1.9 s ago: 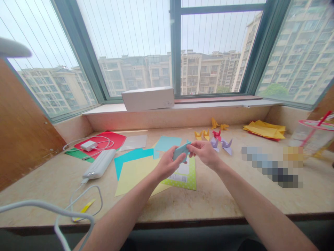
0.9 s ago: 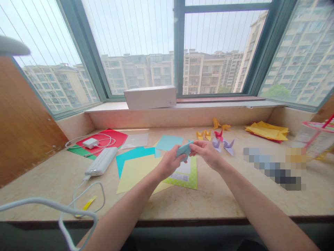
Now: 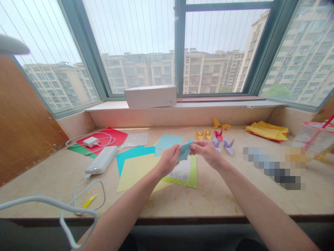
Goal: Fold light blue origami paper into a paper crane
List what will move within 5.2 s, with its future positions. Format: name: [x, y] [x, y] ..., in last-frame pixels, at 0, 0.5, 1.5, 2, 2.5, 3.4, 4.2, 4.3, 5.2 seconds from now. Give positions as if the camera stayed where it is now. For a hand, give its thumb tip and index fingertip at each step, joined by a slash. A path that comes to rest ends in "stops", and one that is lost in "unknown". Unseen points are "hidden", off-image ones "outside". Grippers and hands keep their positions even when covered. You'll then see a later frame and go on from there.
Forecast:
light blue origami paper (partly folded crane): [185, 150] [184, 149] [186, 148] [187, 148] [189, 146] [176, 142] [178, 147] [178, 147] [184, 151]
left hand: [183, 147]/[184, 153] [183, 148]/[182, 154] [186, 151]/[186, 152] [188, 152]/[186, 154] [185, 150]/[183, 164] [176, 142]/[179, 142] [174, 140]/[177, 137] [175, 140]/[177, 136] [184, 150]/[186, 144]
right hand: [190, 145]/[189, 149] [190, 145]/[186, 147] [197, 137]/[189, 144] [193, 140]/[193, 146] [197, 137]/[196, 142] [184, 160]/[178, 148] [184, 158]/[178, 153] [184, 157]/[178, 153] [189, 148]/[184, 145]

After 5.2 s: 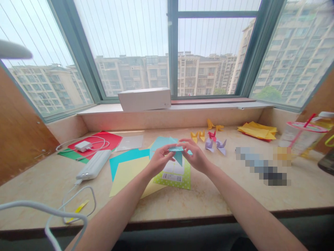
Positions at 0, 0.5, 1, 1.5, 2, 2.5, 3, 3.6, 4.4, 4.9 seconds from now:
light blue origami paper (partly folded crane): [177, 153] [178, 148] [176, 146] [177, 148] [176, 146] [177, 146] [180, 151] [185, 152] [183, 146] [178, 139]
left hand: [177, 152]/[179, 146] [179, 153]/[182, 149] [177, 150]/[170, 136] [177, 149]/[177, 149] [177, 151]/[176, 145] [173, 146]/[176, 145] [183, 157]/[181, 157] [183, 160]/[182, 164] [176, 153]/[174, 158] [177, 148]/[175, 153]
right hand: [182, 150]/[177, 147] [179, 149]/[177, 148] [179, 149]/[178, 147] [179, 148]/[180, 144] [180, 149]/[179, 146] [180, 148]/[178, 149] [181, 147]/[179, 144] [188, 139]/[183, 144] unknown

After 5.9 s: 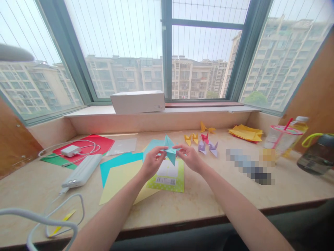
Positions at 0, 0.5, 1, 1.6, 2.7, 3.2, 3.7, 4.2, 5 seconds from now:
light blue origami paper (partly folded crane): [170, 150] [171, 149] [173, 149] [165, 149] [167, 154] [169, 148] [167, 151] [166, 152] [175, 157]
left hand: [167, 152]/[169, 149] [167, 151]/[165, 143] [170, 154]/[170, 150] [167, 152]/[165, 142] [170, 155]/[170, 156] [166, 151]/[169, 146] [169, 152]/[168, 149] [167, 151]/[168, 149] [172, 164]/[173, 149]
right hand: [175, 151]/[172, 149] [176, 151]/[173, 150] [175, 151]/[174, 155] [172, 157]/[168, 152] [173, 155]/[170, 148] [174, 156]/[170, 144] [174, 155]/[168, 151] [172, 159]/[166, 155] [176, 153]/[174, 151]

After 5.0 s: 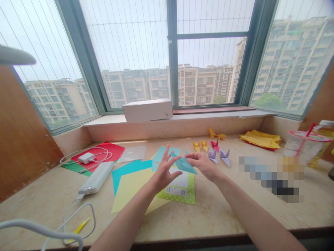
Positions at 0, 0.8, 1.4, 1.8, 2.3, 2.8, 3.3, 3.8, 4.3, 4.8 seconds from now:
light blue origami paper (partly folded crane): [185, 165] [181, 173] [180, 175] [180, 175] [181, 173] [181, 172] [181, 173] stops
left hand: [182, 173]/[182, 157] [178, 179]/[179, 176] [178, 181]/[179, 185] [178, 182]/[177, 184] [179, 178]/[178, 181] [179, 175]/[178, 178] [179, 177]/[182, 179] [181, 183]/[181, 182] stops
right hand: [186, 161]/[184, 159] [185, 174]/[183, 177] [185, 180]/[182, 182] [183, 177]/[184, 181] [184, 176]/[185, 180] [183, 175]/[184, 177] [184, 176]/[183, 180] [186, 179]/[183, 183] [183, 166]/[183, 167] [182, 171]/[182, 171]

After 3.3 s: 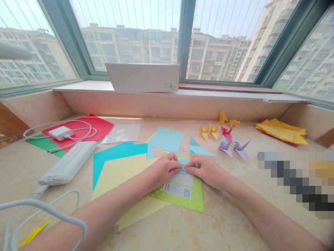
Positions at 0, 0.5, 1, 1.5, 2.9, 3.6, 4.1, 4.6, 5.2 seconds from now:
light blue origami paper (partly folded crane): [183, 165] [184, 164] [185, 165] [185, 166] [180, 174] [179, 179] [181, 180] [180, 179] [178, 179]
left hand: [180, 169]/[184, 171] [183, 179]/[182, 176] [181, 180]/[182, 175] [182, 179]/[183, 176] [176, 165]/[179, 170] [177, 174]/[174, 178] [178, 181]/[177, 178] [179, 182]/[176, 182] [175, 183]/[174, 181]
right hand: [186, 169]/[185, 173] [189, 173]/[184, 178] [186, 156]/[186, 157] [184, 161]/[184, 161] [181, 167]/[178, 166] [182, 173]/[181, 177] [185, 177]/[182, 180] [182, 186]/[183, 186] [182, 185]/[180, 186]

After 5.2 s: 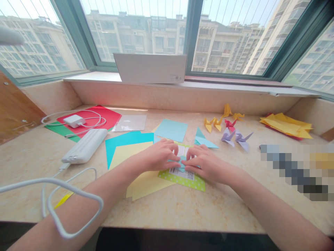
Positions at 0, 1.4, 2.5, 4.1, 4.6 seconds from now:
light blue origami paper (partly folded crane): [182, 164] [184, 164] [184, 158] [181, 151] [183, 154]
left hand: [180, 166]/[179, 165] [180, 168]/[182, 169] [181, 157]/[181, 157] unknown
right hand: [186, 169]/[184, 170] [186, 166]/[185, 167] [192, 150]/[187, 148] [188, 157]/[185, 158] [186, 162]/[185, 164]

